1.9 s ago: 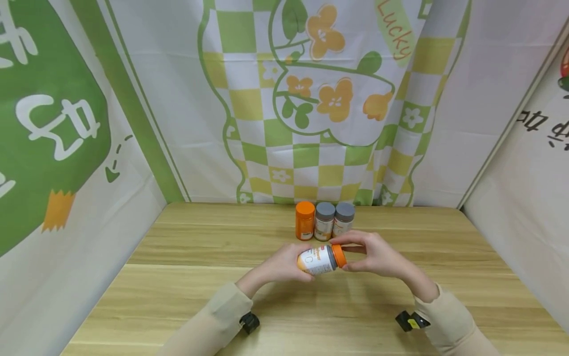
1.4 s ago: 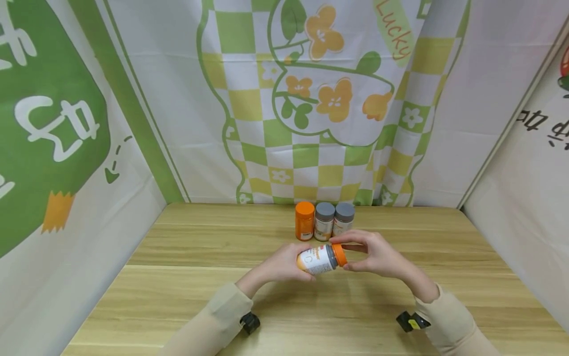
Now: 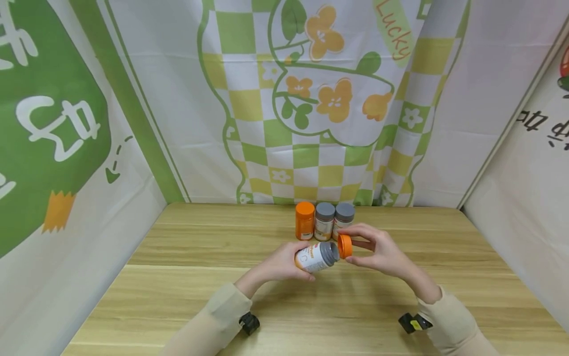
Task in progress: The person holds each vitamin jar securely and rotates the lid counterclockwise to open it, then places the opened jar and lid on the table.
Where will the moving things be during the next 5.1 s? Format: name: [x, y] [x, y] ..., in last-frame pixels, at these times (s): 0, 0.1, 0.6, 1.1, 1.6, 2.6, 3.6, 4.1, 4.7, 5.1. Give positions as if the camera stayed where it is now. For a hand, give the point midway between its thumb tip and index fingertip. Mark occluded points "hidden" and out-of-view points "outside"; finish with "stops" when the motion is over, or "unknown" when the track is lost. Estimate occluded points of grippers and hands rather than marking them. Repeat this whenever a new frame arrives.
gray vitamin jar with white and orange label: [317, 257] [317, 257] [315, 255] [312, 252] [309, 248] [302, 241] [293, 237] [292, 236] [286, 235] [282, 233]
orange lid with white liner: [345, 246] [345, 246] [347, 244] [350, 242] [351, 242] [358, 242] [366, 242] [368, 243] [372, 243] [374, 241]
left hand: [308, 263] [308, 263] [308, 260] [307, 256] [302, 253] [298, 248] [291, 242] [289, 238] [283, 237] [279, 235]
right hand: [334, 245] [334, 245] [337, 242] [339, 240] [340, 240] [347, 239] [353, 239] [354, 240] [357, 239] [360, 237]

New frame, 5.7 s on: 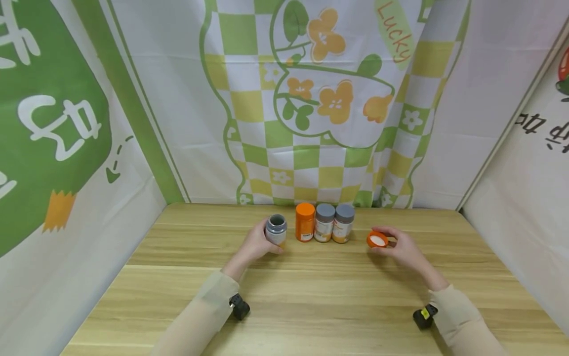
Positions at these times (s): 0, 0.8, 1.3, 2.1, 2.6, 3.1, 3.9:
gray vitamin jar with white and orange label: [276, 231] [274, 235] [270, 233] [264, 233] [264, 232] stops
orange lid with white liner: [378, 240] [384, 245] [386, 245] stops
left hand: [273, 233] [270, 234] [267, 233] [262, 235] [261, 232] [259, 229] [257, 228]
right hand: [363, 236] [370, 241] [371, 241] [373, 240] stops

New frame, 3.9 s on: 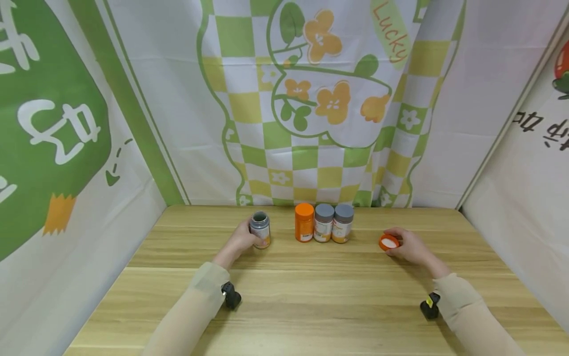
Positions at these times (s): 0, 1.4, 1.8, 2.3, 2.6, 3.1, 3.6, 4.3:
left hand: [257, 229] [250, 228] [243, 224] [254, 227] [263, 227] [275, 229] [281, 228] [286, 225]
right hand: [375, 240] [381, 236] [382, 239] [373, 246] [367, 249] [358, 252] [351, 251] [347, 251]

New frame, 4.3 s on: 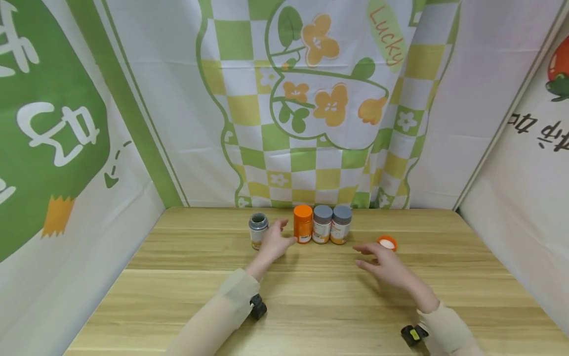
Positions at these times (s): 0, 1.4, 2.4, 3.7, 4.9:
left hand: [284, 226] [293, 229] [295, 226] [295, 231] [295, 238]
right hand: [346, 252] [339, 254] [335, 254] [350, 258] [363, 259]

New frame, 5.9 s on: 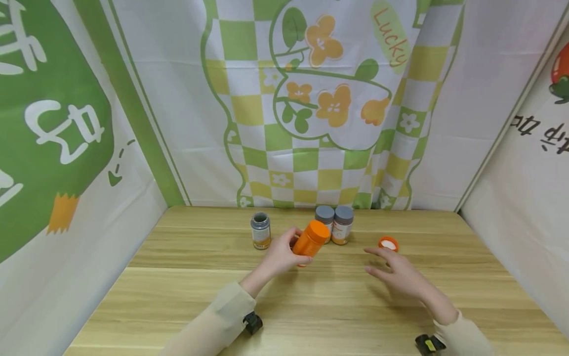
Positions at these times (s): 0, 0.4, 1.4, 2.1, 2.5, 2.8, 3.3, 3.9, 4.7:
orange vitamin jar: [311, 242] [314, 244] [321, 246] [323, 247] [325, 248] [328, 250] stops
left hand: [301, 247] [304, 248] [310, 252] [312, 253] [314, 255] stops
right hand: [355, 255] [351, 252] [341, 243] [334, 235] [331, 232] [327, 231] stops

